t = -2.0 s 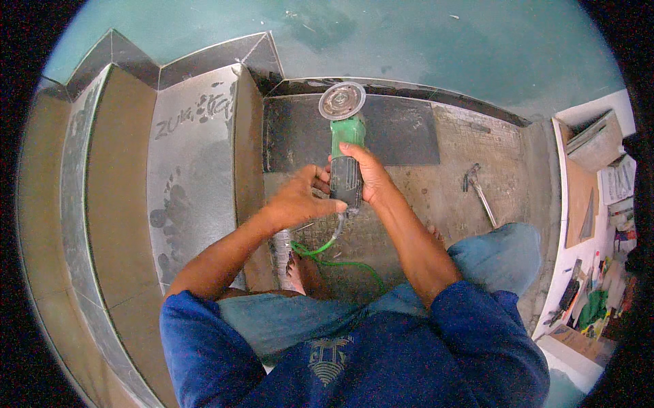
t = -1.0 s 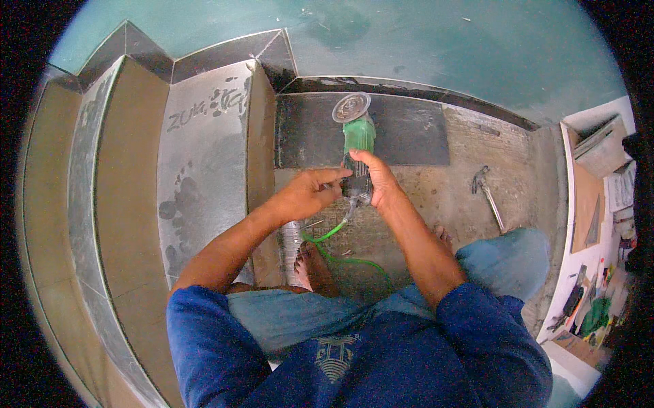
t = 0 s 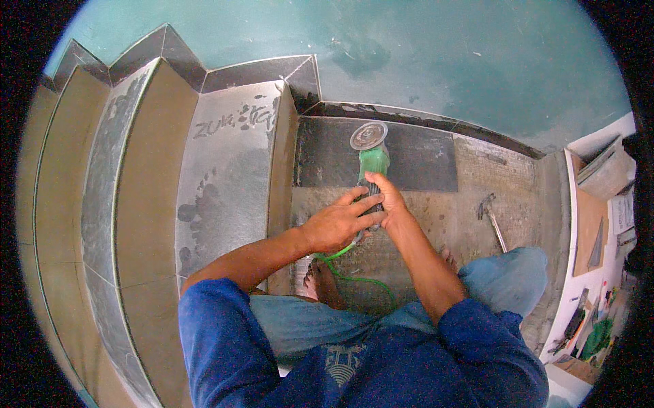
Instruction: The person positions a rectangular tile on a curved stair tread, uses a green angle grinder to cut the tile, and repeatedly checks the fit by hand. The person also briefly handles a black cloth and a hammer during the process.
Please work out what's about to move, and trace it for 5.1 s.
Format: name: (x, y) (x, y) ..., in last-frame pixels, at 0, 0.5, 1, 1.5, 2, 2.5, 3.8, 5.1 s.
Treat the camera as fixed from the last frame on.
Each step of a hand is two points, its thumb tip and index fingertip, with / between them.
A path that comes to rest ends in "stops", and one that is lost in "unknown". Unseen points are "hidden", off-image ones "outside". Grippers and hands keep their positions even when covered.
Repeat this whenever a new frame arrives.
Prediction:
left hand: (365, 231)/(384, 217) (364, 235)/(381, 220) (369, 234)/(381, 219) (367, 238)/(379, 220) (364, 236)/(381, 218) (364, 234)/(370, 196) (365, 233)/(370, 188) (371, 224)/(372, 183)
right hand: (371, 173)/(364, 181) (366, 177)/(358, 187) (368, 172)/(360, 183) (362, 176)/(354, 188) (365, 174)/(355, 185) (365, 168)/(358, 179) (376, 164)/(370, 172) (378, 159)/(368, 168)

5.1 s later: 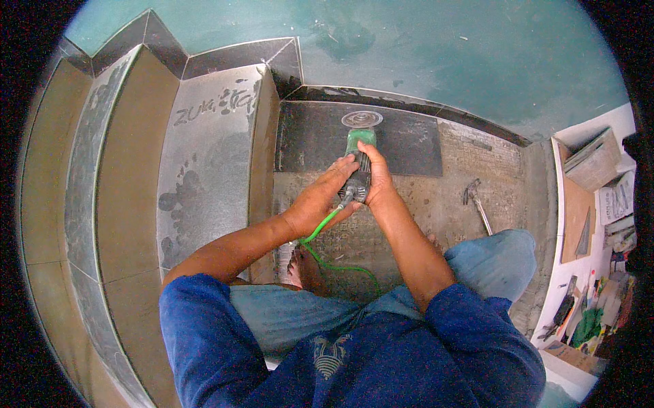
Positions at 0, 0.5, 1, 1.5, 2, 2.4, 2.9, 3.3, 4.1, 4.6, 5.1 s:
green angle grinder: (360, 152) (363, 152) (363, 152) (382, 144) (391, 145) (399, 151) (362, 156) (312, 151) (311, 151) (304, 148) (301, 143)
left hand: (355, 207)/(355, 165) (355, 205)/(357, 163) (355, 208)/(350, 151) (364, 209)/(373, 156) (376, 199)/(387, 160) (379, 202)/(396, 166) (313, 212)/(309, 208) (247, 221)/(239, 206) outside/(414, 396) (268, 406)/(373, 368) (201, 399)/(371, 365)
right hand: (361, 142)/(351, 152) (366, 141)/(356, 149) (373, 138)/(358, 142) (399, 135)/(371, 138) (405, 137)/(376, 143) (409, 145)/(383, 151) (358, 161)/(354, 168) (304, 157)/(308, 159) (302, 159)/(308, 157) (296, 156)/(304, 153) (291, 151)/(299, 148)

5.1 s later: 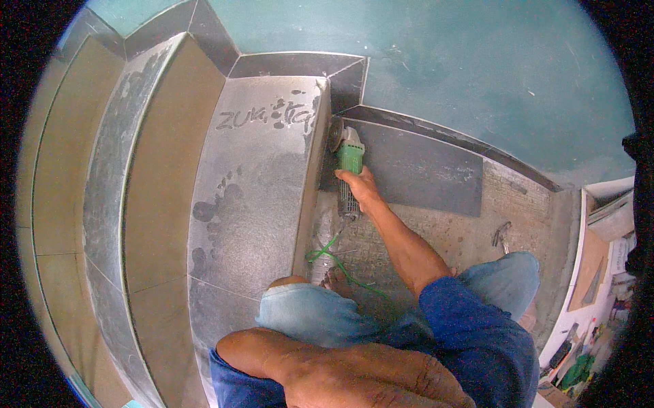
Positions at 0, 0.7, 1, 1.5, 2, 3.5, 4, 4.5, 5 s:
green angle grinder: (349, 164) (347, 161) (346, 162) (346, 162) (345, 160) (343, 154) stops
right hand: (339, 172)/(346, 169) (337, 168)/(345, 164) (334, 169)/(344, 162) (332, 169)/(344, 163) (333, 166)/(342, 164) (330, 159)/(337, 158) stops

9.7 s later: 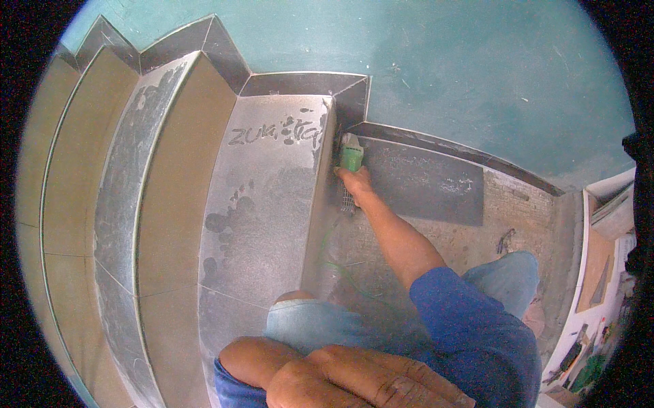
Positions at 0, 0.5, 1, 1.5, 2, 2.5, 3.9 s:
green angle grinder: (350, 163) (351, 164) (380, 201) (424, 217) (447, 219) (464, 218) (533, 248)
left hand: outside outside outside (361, 265)/(376, 238) (395, 265)/(423, 237) (425, 241)/(415, 232) (586, 317)/(582, 314)
right hand: (338, 170)/(350, 171) (338, 171)/(348, 171) (367, 204)/(370, 202) (410, 209)/(398, 212) (428, 209)/(410, 213) (448, 216)/(425, 215) (525, 249)/(526, 249)

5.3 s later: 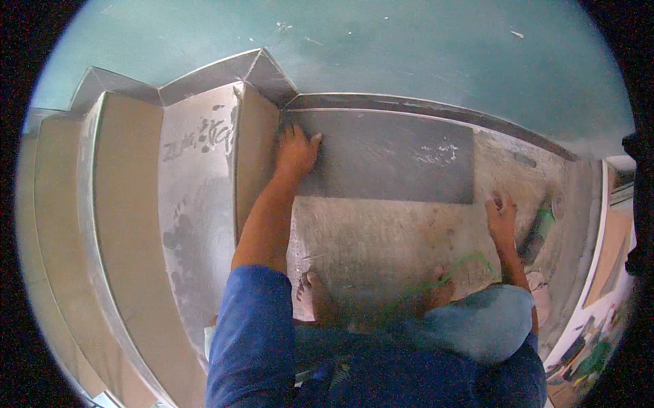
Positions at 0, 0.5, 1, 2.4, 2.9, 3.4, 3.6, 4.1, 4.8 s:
left hand: (318, 136)/(295, 125) (322, 151)/(293, 144) (332, 187)/(333, 193) (342, 191)/(346, 191) (343, 189)/(346, 192) (346, 191)/(347, 193) (342, 190)/(345, 193) (341, 192)/(342, 194) (335, 192)/(338, 193)
right hand: (492, 201)/(501, 193) (476, 173)/(480, 173) (472, 170)/(474, 172) (473, 161)/(474, 163) (474, 160)/(473, 164) (472, 161)/(474, 164) (475, 160)/(474, 163) (473, 160)/(475, 166) (469, 162)/(468, 165)

